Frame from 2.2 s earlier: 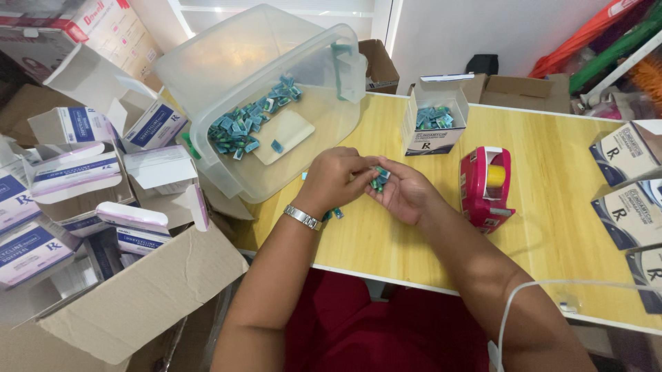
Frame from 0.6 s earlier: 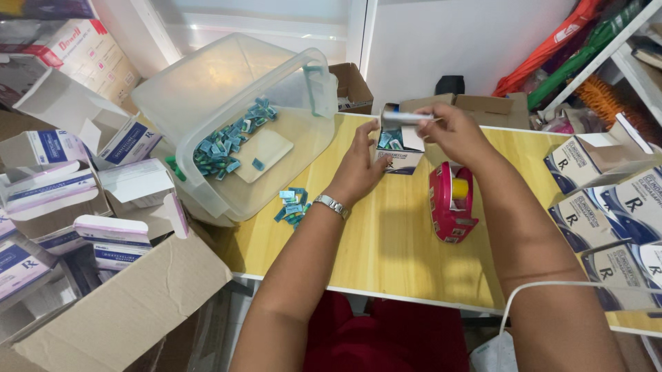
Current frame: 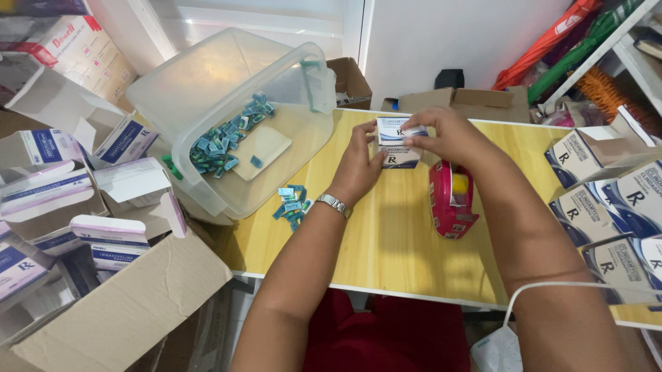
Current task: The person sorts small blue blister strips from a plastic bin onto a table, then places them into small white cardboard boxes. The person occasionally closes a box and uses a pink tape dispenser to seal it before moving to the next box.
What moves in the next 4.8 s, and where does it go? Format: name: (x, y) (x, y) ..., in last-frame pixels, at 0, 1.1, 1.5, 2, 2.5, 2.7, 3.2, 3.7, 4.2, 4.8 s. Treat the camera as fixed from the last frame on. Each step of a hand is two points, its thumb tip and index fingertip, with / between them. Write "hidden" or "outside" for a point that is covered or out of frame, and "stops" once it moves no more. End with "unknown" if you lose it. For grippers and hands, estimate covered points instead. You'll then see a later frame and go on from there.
left hand: (386, 153)/(373, 124) (405, 177)/(405, 135) (454, 245)/(440, 158) (455, 237)/(443, 158) (456, 236)/(444, 158) (455, 239)/(444, 160) (448, 245)/(445, 159) (445, 245)/(444, 156) (391, 158)/(386, 136) (371, 162)/(373, 135)
right hand: (409, 139)/(406, 127) (477, 181)/(486, 175) (464, 208)/(458, 211) (466, 204)/(458, 208) (457, 230)/(460, 223) (457, 231)/(453, 227) (454, 229)/(450, 231) (457, 238)/(453, 234) (425, 209)/(426, 199) (402, 145)/(415, 140)

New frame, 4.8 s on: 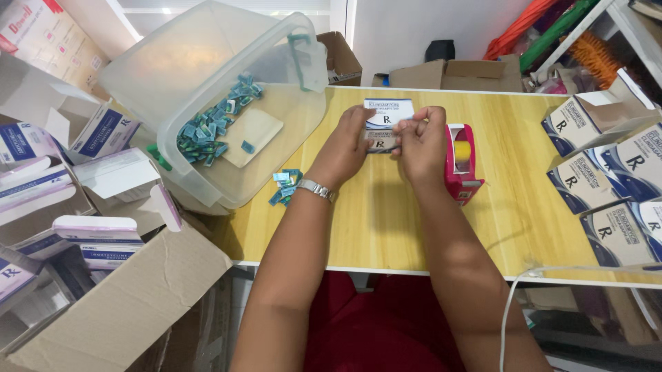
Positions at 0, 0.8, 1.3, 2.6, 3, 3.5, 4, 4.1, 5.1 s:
white and blue clindamycin box: (386, 124) (383, 129) (381, 129) (378, 128) (402, 103) (535, 132) (540, 137) stops
white and blue clindamycin box: (588, 120) (588, 120) (588, 120) (588, 120) (588, 120) (588, 120) (586, 110) (600, 78) (346, 144)
left hand: (370, 142)/(371, 113) (368, 149)/(367, 119) (369, 149)/(367, 120) (367, 147)/(365, 117) (370, 142)/(358, 95) (381, 143)/(376, 100) (384, 143)/(387, 116) (383, 144)/(386, 117) (354, 160)/(318, 120)
right hand: (402, 121)/(415, 115) (391, 126)/(415, 114) (389, 129)/(408, 117) (386, 141)/(390, 125) (401, 129)/(417, 94) (524, 134)/(546, 97) (594, 102)/(623, 93) (611, 58)/(639, 44) (372, 151)/(350, 126)

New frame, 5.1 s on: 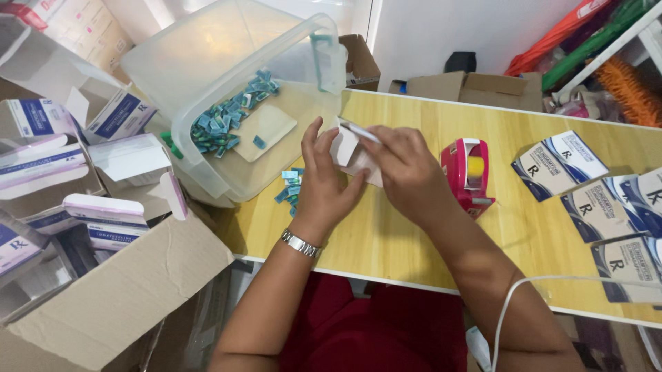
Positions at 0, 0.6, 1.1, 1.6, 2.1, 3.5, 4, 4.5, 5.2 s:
white and blue clindamycin box: (358, 153) (356, 145) (354, 145) (350, 145) (372, 139) (362, 134) stops
bunch of blue blister strips: (291, 189) (291, 189) (291, 189) (307, 189) (333, 199) (289, 159) (277, 156) (274, 153) (305, 157)
left hand: (364, 170)/(332, 127) (323, 145)/(322, 126) (318, 132)/(316, 114) (335, 209)/(309, 166) (334, 206)/(333, 190) (282, 139)/(297, 128) (261, 137)/(277, 118) (253, 137)/(272, 116) (296, 142)/(314, 134)
right hand: (383, 162)/(364, 136) (373, 129)/(375, 108) (389, 124)/(384, 124) (353, 167)/(355, 150) (380, 159)/(382, 147) (335, 191)/(323, 182) (322, 169)/(320, 168) (337, 155)/(332, 156) (314, 177)/(314, 165)

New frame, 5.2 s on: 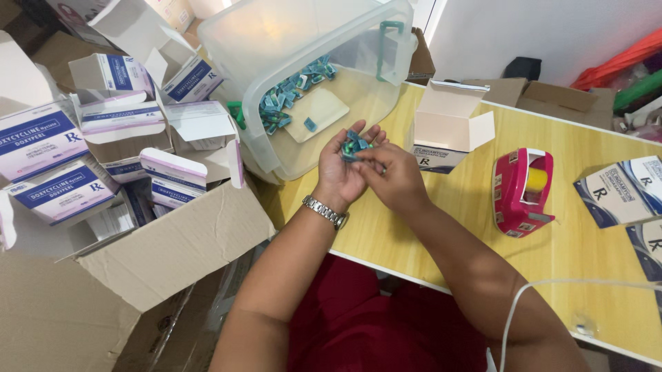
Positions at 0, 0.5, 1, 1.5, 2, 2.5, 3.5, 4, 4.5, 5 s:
bunch of blue blister strips: (353, 146) (356, 145) (351, 148) (353, 147) (368, 152) (368, 154) (356, 152) stops
left hand: (344, 129)/(363, 124) (340, 130)/(359, 124) (337, 129)/(356, 123) (342, 132)/(363, 128) (354, 130)/(384, 123) (358, 135)/(384, 125) (350, 133)/(379, 120) (348, 131)/(377, 118) stops
right hand: (358, 167)/(360, 155) (381, 143)/(383, 145) (398, 138)/(393, 137) (362, 167)/(362, 156) (424, 123)/(423, 115) (387, 161)/(383, 124) (382, 141)/(378, 132) (401, 124)/(394, 120) (401, 120)/(396, 126) (362, 158)/(368, 137)

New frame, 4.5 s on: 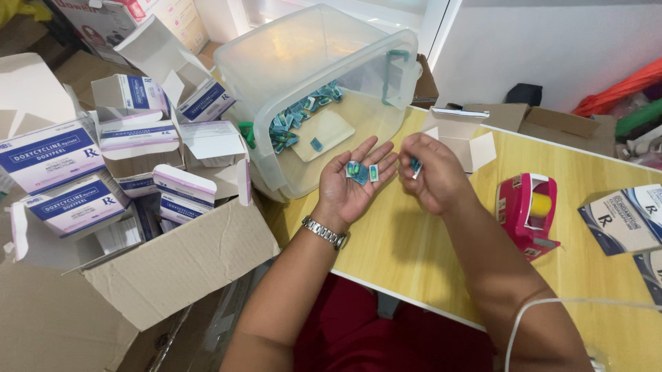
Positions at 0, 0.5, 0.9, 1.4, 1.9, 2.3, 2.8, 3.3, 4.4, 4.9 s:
bunch of blue blister strips: (361, 173) (360, 171) (358, 172) (356, 171) (365, 172) (366, 175) (371, 176) (375, 177) (381, 173) (383, 171)
bunch of blue blister strips: hidden hidden hidden hidden hidden hidden hidden (283, 126) (356, 163) (348, 161)
left hand: (350, 152)/(377, 138) (352, 151)/(380, 137) (355, 152)/(382, 138) (354, 150)/(380, 136) (351, 145)/(372, 146) (359, 151)/(377, 142) (398, 170)/(387, 147) (322, 120)/(290, 105) (371, 149)/(374, 151) (364, 152)/(365, 154)
right hand: (407, 142)/(401, 148) (368, 178)/(374, 158) (376, 177)/(374, 162) (391, 158)/(392, 152) (457, 138)/(459, 131) (453, 130)/(448, 123) (394, 161)/(368, 163) (387, 160)/(370, 165) (396, 154)/(374, 157) (374, 172)/(380, 162)

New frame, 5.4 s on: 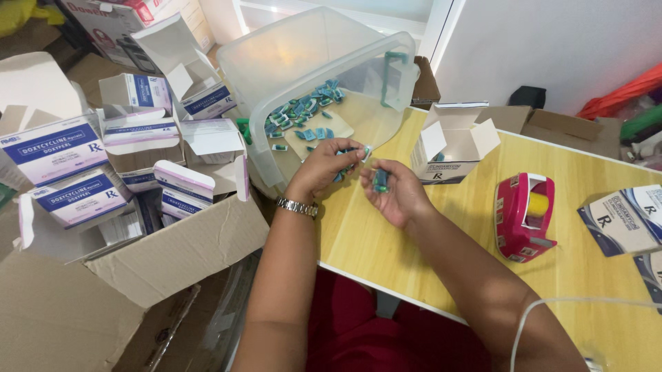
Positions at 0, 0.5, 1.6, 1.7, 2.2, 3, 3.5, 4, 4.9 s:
bunch of blue blister strips: (380, 181) (408, 159) (439, 156) (439, 156) (439, 156) (439, 156) (439, 156) (439, 156) hidden
bunch of blue blister strips: (348, 162) (342, 152) (371, 161) (371, 161) (367, 163) (362, 163) (351, 155) (362, 154) (342, 145)
left hand: (364, 155)/(367, 155) (349, 134)/(360, 138) (361, 143)/(390, 135) (363, 144)/(391, 137) (361, 148)/(387, 144) (357, 147)/(385, 143) (344, 140)/(371, 132) (355, 144)/(384, 136) (335, 135)/(359, 125)
right hand: (382, 160)/(372, 165) (410, 141)/(411, 134) (368, 182)/(381, 153) (372, 178)/(380, 157) (381, 172)/(385, 159) (379, 167)/(382, 157) (401, 151)/(394, 151) (364, 178)/(375, 164) (411, 138)/(391, 151)

